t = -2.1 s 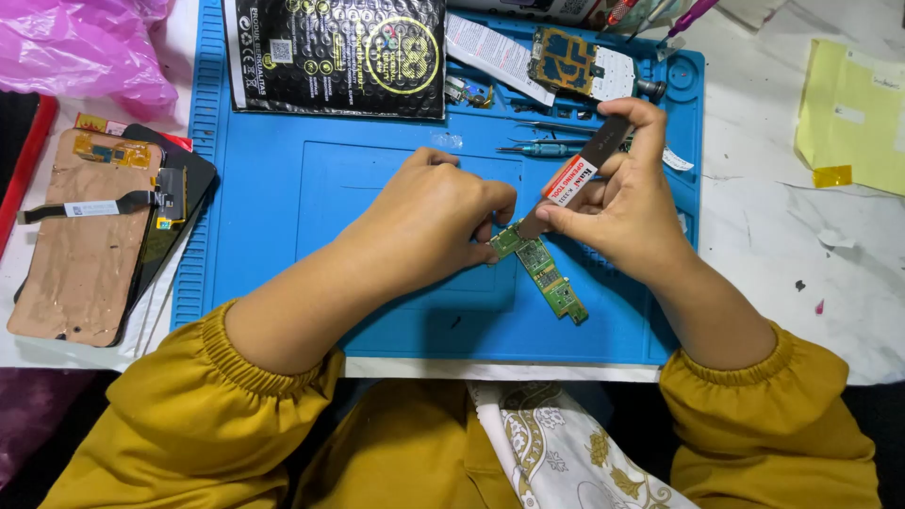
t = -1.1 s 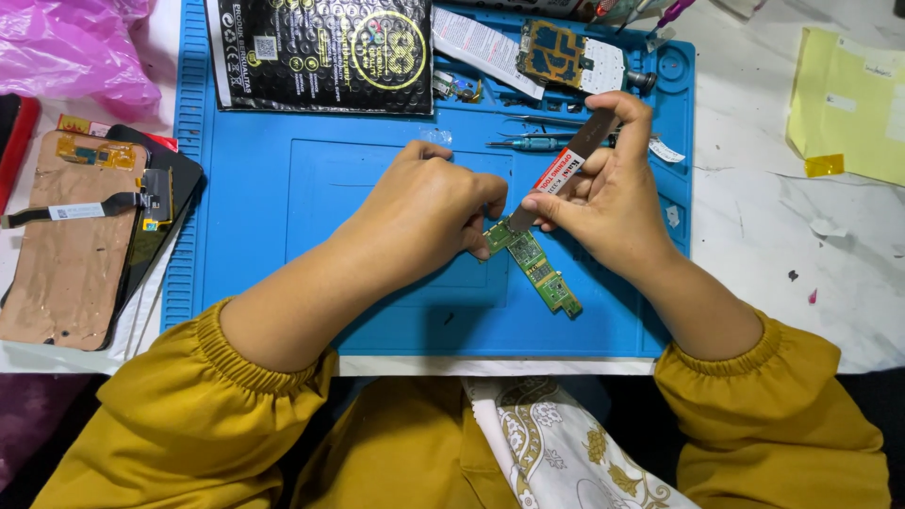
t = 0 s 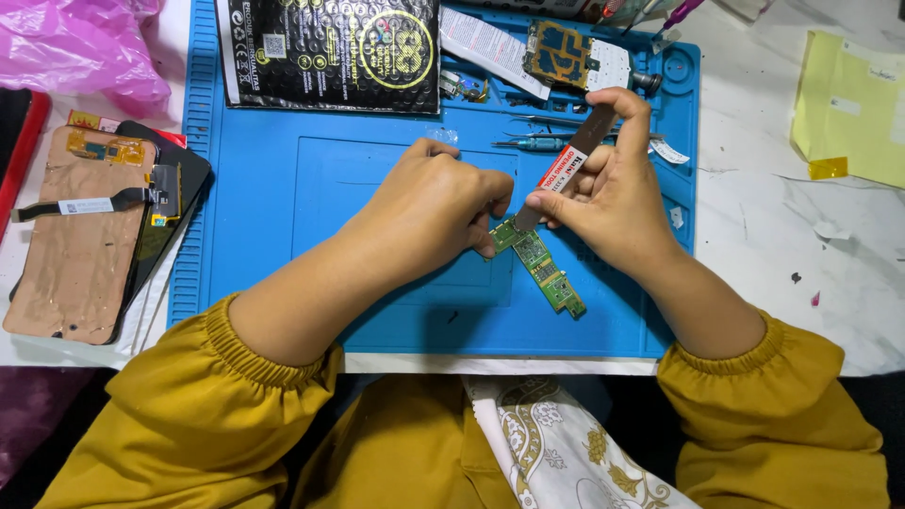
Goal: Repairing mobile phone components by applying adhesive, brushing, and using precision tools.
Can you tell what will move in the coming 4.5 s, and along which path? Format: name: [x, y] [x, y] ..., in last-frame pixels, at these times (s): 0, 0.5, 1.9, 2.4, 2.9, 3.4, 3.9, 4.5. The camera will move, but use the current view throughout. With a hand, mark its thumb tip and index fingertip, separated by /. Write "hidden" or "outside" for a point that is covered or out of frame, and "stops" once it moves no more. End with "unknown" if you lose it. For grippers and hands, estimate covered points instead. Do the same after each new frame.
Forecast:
green L-shaped circuit board: [537, 262] [539, 264] [536, 265] [533, 270] [518, 270] stops
flat metal opening tool with red label: [567, 165] [553, 172] [575, 156] [565, 166] [572, 168] [565, 171] [556, 174] [614, 143]
left hand: [489, 261]/[494, 214] [489, 253]/[492, 212] [486, 254]/[499, 217] [484, 246]/[501, 213] [491, 245]/[500, 210] [485, 240]/[492, 211] stops
right hand: [528, 200]/[586, 114] [519, 204]/[568, 115] [535, 193]/[599, 88] [530, 204]/[583, 96] [539, 211]/[582, 99] [531, 212]/[573, 104] [524, 211]/[565, 109] [557, 170]/[678, 64]

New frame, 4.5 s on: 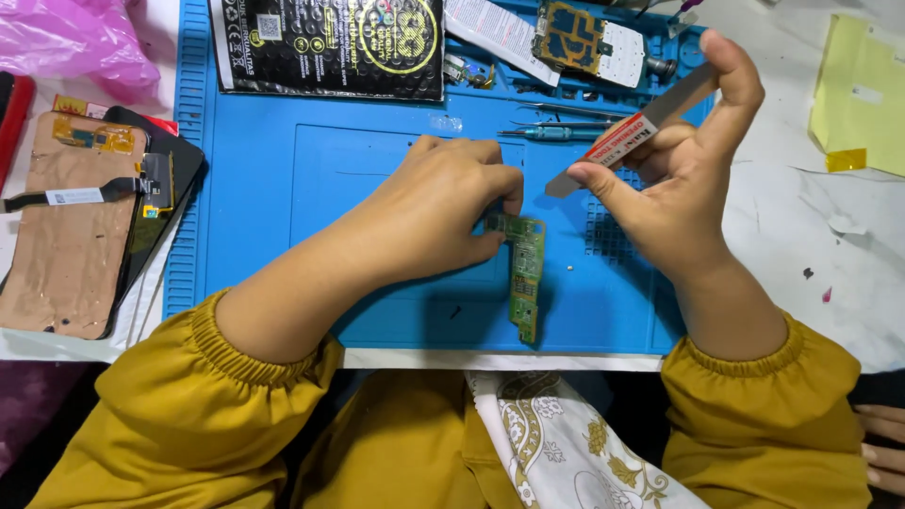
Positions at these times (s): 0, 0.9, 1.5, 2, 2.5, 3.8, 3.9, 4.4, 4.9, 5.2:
green L-shaped circuit board: [526, 271] [539, 187] [548, 197] [539, 193] [547, 199] [555, 200] [554, 200] [550, 199] [548, 197] [540, 194]
flat metal opening tool with red label: [628, 136] [635, 148] [617, 164] [582, 170] [620, 170] [649, 152] [639, 154] [629, 159] [607, 166] [599, 170]
left hand: [489, 233]/[511, 217] [508, 191]/[506, 177] [516, 195]/[515, 180] stops
right hand: [566, 163]/[701, 53] [571, 170]/[709, 93] [555, 192]/[666, 129] [538, 199]/[606, 127] [561, 190]/[681, 136] [582, 162]/[724, 112] [574, 170]/[709, 111] [568, 176]/[697, 117] [556, 191]/[655, 122] [549, 199]/[635, 127]

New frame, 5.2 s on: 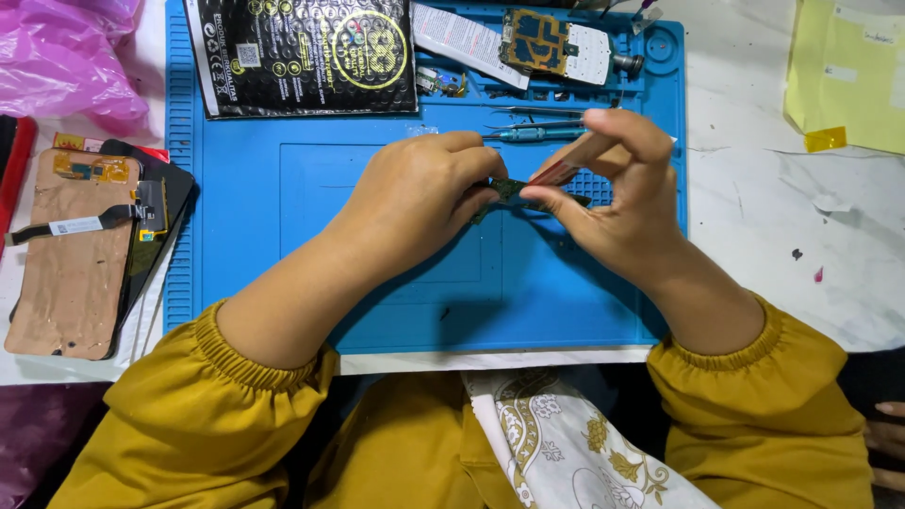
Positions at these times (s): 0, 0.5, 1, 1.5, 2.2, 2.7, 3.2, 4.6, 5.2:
green L-shaped circuit board: [515, 192] [521, 196] [499, 227] stops
flat metal opening tool with red label: [566, 165] [616, 133] [603, 139] [570, 183] [563, 200] [562, 209] [568, 205] [561, 216] [565, 209]
left hand: [496, 194]/[491, 182] [495, 185]/[501, 165] [492, 219]/[443, 227] [478, 242]/[459, 222] [477, 247]/[489, 211] [477, 247]/[491, 208] [477, 247]/[488, 212] stops
right hand: [523, 197]/[591, 121] [578, 142]/[680, 64] [560, 157]/[649, 71] [522, 190]/[557, 137] [519, 197]/[524, 200] [520, 206]/[526, 212] [519, 200]/[528, 206] [517, 212]/[523, 222] [526, 215]/[529, 218]

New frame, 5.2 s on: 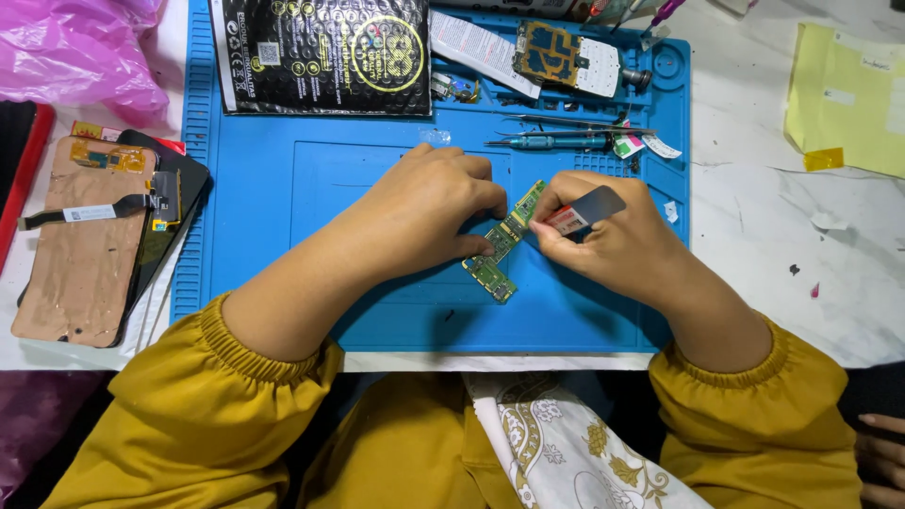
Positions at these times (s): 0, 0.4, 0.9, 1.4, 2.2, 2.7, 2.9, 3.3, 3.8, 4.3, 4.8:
flat metal opening tool with red label: [575, 216] [596, 175] [593, 187] [586, 193] [606, 129] [613, 104] [608, 114] [612, 204] [625, 141] [570, 165] [575, 143]
left hand: [487, 251]/[495, 217] [486, 250]/[492, 217] [492, 244]/[497, 211] [520, 213]/[517, 182] [522, 209]/[510, 184] [533, 207]/[520, 197] [528, 212]/[524, 199] [525, 227]/[519, 224] [516, 207]/[524, 173] [514, 215]/[499, 184] [512, 291]/[533, 198]
right hand: [536, 221]/[539, 224] [550, 184]/[558, 183] [543, 197]/[540, 189] [548, 204]/[551, 184] unknown

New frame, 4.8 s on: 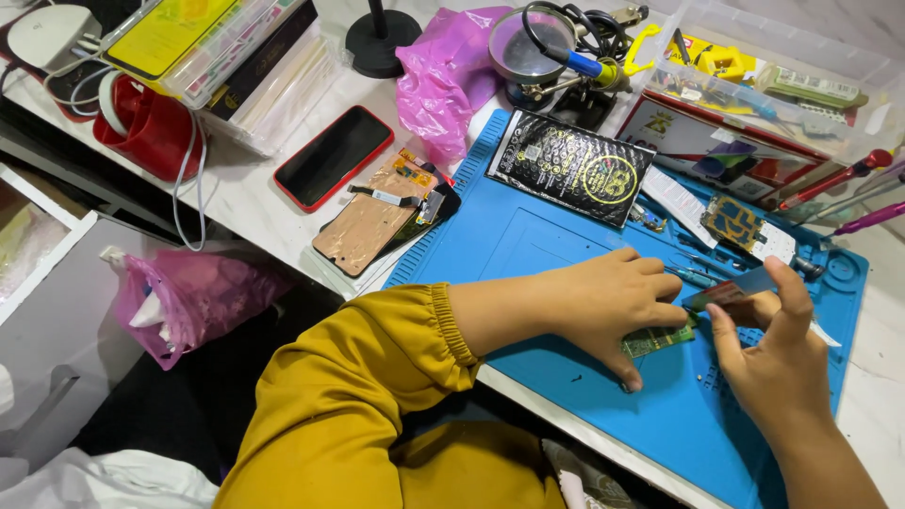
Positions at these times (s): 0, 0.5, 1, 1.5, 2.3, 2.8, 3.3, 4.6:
green L-shaped circuit board: [655, 339] [698, 337] [683, 331] [675, 324] [664, 318] [664, 318] [664, 318] [686, 330]
flat metal opening tool with red label: [731, 291] [739, 290] [745, 298] [760, 288] [785, 272] [756, 366] [714, 502] [835, 233]
phone board with white keypad and metal shields: [748, 232] [748, 232] [748, 232] [748, 232] [698, 257] [655, 268] [651, 264] [655, 332]
left hand: [631, 392]/[678, 322] [623, 345]/[694, 340] [640, 339]/[676, 306] [635, 336]/[675, 301] [670, 228]/[691, 193] [656, 215]/[675, 214] [650, 211]/[668, 211] [621, 363]/[721, 291]
right hand: [712, 318]/[772, 261] [718, 313]/[784, 258] [725, 316]/[775, 261] [842, 288]/[808, 257] [736, 291]/[737, 282] outside outside [811, 267]/[815, 262]

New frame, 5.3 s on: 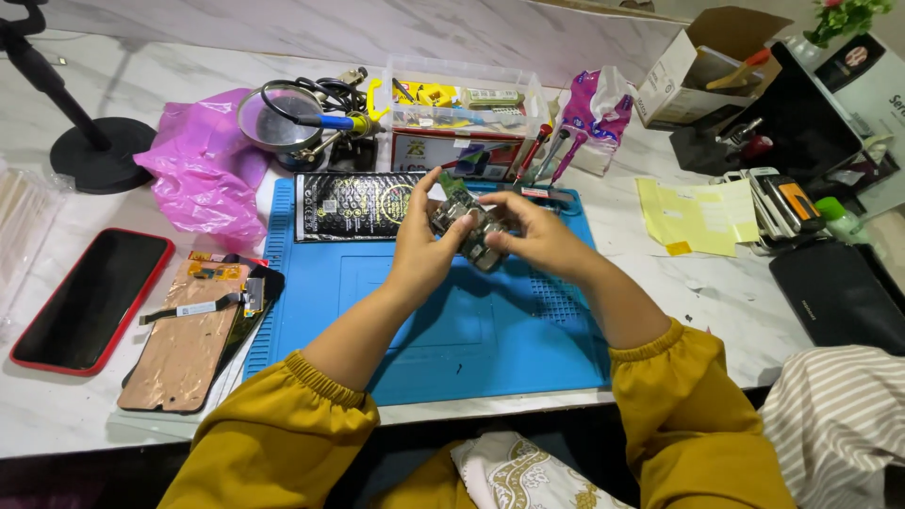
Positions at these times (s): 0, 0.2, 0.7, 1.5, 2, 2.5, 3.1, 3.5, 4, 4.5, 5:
phone board with white keypad and metal shields: [471, 230] [475, 194] [491, 198] [506, 201] stops
paintbrush with orange-tipped wooden handle: [737, 73] [737, 73] [737, 73] [736, 66] [745, 78] [584, 266] [545, 261] [533, 269] [544, 265] [553, 243] [596, 258]
green and pink sticker scrap: [558, 241] [558, 241] [558, 241] [558, 241] [558, 241] [523, 247] [499, 259] [499, 261] [487, 285] stops
small pink sticker scrap: [535, 242] [535, 242] [535, 242] [535, 242] [535, 242] hidden hidden hidden [517, 245] stops
left hand: [466, 218]/[440, 168] [462, 212]/[425, 163] [457, 222]/[418, 157] [461, 208]/[449, 156] [455, 221]/[468, 192] [452, 222]/[462, 198] [449, 219]/[456, 198] [450, 220]/[459, 201] [452, 221]/[461, 202] [450, 224]/[461, 206] [450, 210]/[471, 190]
right hand: [485, 239]/[477, 202] [516, 204]/[491, 189] [497, 216]/[505, 183] [706, 92]/[736, 55] [732, 78]/[877, 87] [576, 265]/[581, 261] [545, 260]/[548, 262] [535, 268]/[537, 268] [546, 266]/[548, 264] [550, 243]/[553, 237] [604, 234]/[623, 222]

